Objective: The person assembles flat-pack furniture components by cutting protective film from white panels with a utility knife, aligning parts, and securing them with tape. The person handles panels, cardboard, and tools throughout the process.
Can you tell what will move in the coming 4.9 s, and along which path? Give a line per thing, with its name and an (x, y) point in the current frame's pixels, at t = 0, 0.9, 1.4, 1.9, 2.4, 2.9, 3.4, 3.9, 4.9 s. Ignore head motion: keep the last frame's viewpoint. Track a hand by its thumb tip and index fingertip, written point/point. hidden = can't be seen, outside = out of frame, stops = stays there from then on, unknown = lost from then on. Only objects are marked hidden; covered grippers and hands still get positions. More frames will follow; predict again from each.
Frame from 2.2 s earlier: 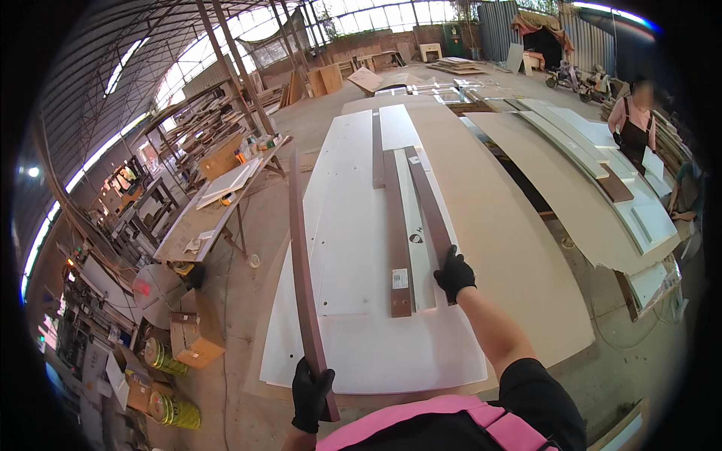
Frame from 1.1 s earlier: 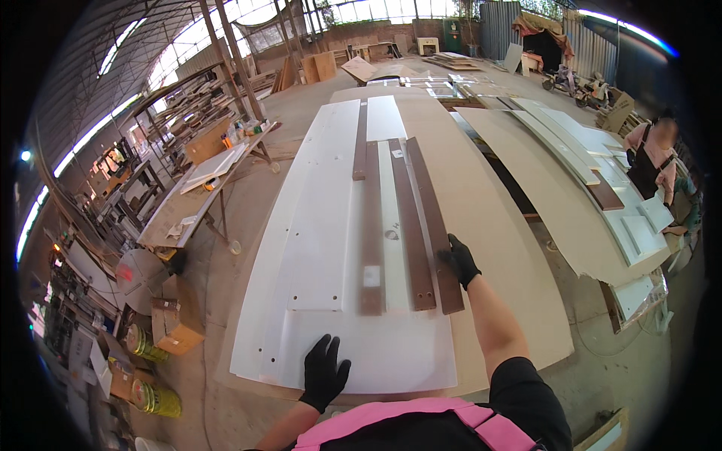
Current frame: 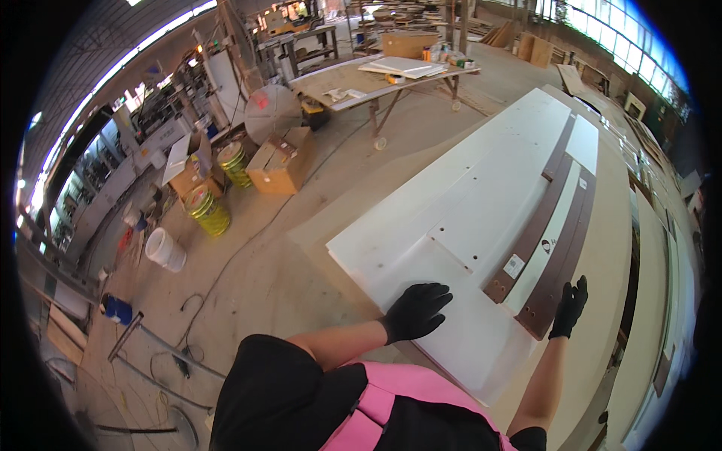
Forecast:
left hand: (440, 316)/(448, 297) (344, 336)/(357, 334) (361, 354)/(377, 355) (440, 310)/(461, 302) (450, 328)/(479, 323) (453, 334)/(479, 331) (454, 332)/(478, 330) (405, 376)/(424, 384) (370, 419)/(378, 414)
right hand: (568, 286)/(582, 276) (405, 351)/(430, 334) outside (370, 441)/(366, 441) (319, 424)/(320, 421) (349, 428)/(350, 426) (287, 423)/(288, 422) (269, 450)/(268, 448) outside

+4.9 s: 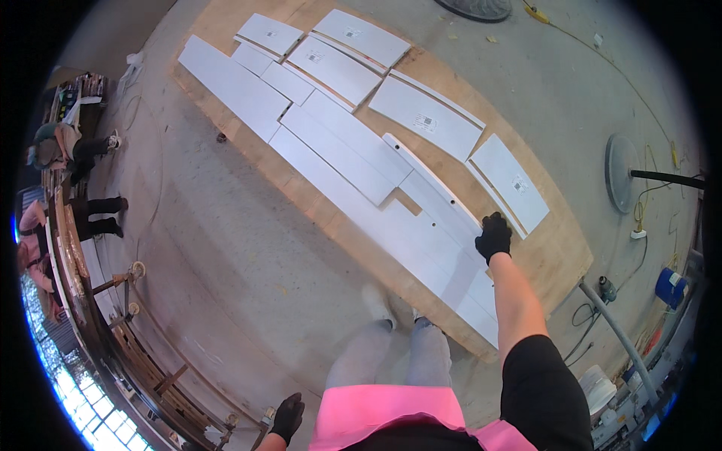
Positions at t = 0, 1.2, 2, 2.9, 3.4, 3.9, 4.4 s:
narrow white panel with holes: (439, 187) outside outside outside stops
right hand: (483, 235)/(485, 224) (340, 405)/(318, 396) outside outside outside outside/(347, 449) outside

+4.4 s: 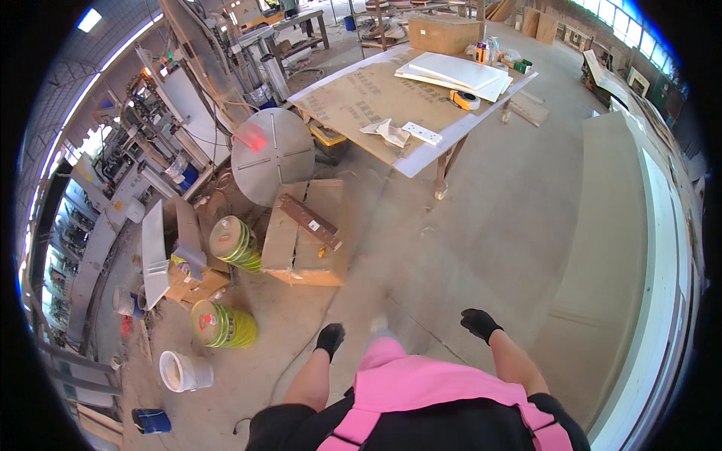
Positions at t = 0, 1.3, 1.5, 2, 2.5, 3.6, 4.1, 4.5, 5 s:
narrow white panel with holes: hidden hidden hidden hidden hidden (618, 436) (617, 441) outside outside
utility knife: hidden (412, 160) (443, 189) (421, 434) outside hidden hidden hidden hidden
left hand: (340, 327)/(342, 327) (418, 160)/(417, 165) (445, 200)/(443, 208) (393, 414)/(396, 411) outside (573, 450)/(589, 430) outside/(595, 449) outside (613, 436)/(629, 426)
right hand: (462, 328)/(462, 323) (482, 232)/(480, 236) (471, 250)/(468, 253) (414, 420)/(424, 421) outside unknown

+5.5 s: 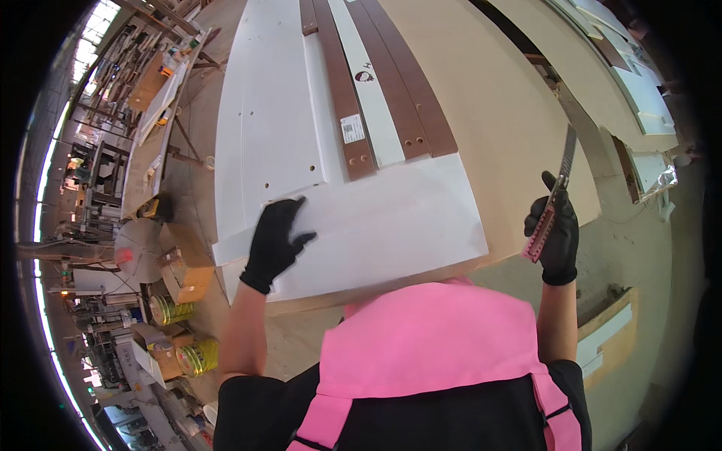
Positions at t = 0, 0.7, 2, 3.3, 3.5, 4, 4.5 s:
narrow white panel with holes: (327, 209) (353, 233) (356, 233) (366, 232) (361, 230) (352, 233) (338, 236)
utility knife: (555, 197) (474, 202) (467, 206) (478, 225) (438, 230) (409, 233) (471, 233)
left hand: (310, 232)/(300, 198) (358, 246)/(366, 217) (358, 248)/(366, 220) (382, 242)/(390, 212) (380, 242)/(383, 207) (323, 251)/(318, 216) (305, 258)/(298, 222)
right hand: (567, 194)/(542, 175) (478, 206)/(474, 198) (471, 218)/(466, 203) (480, 234)/(479, 215) (449, 244)/(443, 219) (422, 247)/(421, 222) (466, 242)/(475, 223)

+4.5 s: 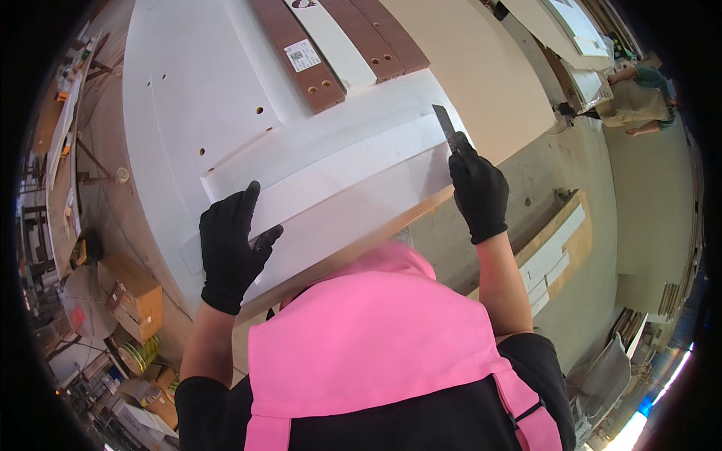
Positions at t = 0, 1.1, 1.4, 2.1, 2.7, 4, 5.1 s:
narrow white panel with holes: (319, 184) (318, 181) (319, 181) (309, 190) (203, 170) (201, 202) (143, 182)
utility knife: (457, 149) (464, 150) (421, 155) (386, 159) (271, 133) (234, 332) (374, 195)
left hand: (274, 229)/(255, 185) (274, 225)/(255, 182) (276, 227)/(254, 184) (268, 233)/(253, 183) (214, 239)/(177, 214) (183, 213)/(200, 200) (144, 198)/(169, 176)
right hand: (456, 159)/(458, 139) (461, 155)/(463, 133) (418, 177)/(413, 149) (382, 181)/(375, 148) (297, 142)/(268, 122) (249, 318)/(222, 324) (361, 166)/(341, 150)

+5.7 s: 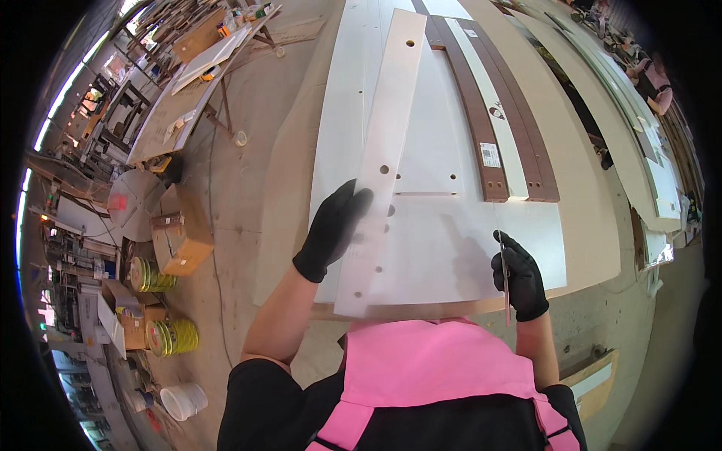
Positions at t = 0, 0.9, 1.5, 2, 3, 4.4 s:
narrow white panel with holes: (384, 163) (382, 226) (386, 233) (387, 234) (401, 243) (420, 249)
utility knife: (504, 274) (515, 249) (498, 242) (496, 242) (509, 255) (535, 263)
left hand: (366, 188)/(379, 190) (365, 226)/(372, 201) (383, 250)/(409, 230) (378, 250)/(406, 229) (404, 259)/(427, 236) (419, 265)/(439, 230)
right hand: (509, 249)/(496, 237) (516, 262)/(514, 243) (503, 245)/(499, 237) (500, 251)/(495, 240) (509, 271)/(512, 252) (536, 280)/(543, 258)

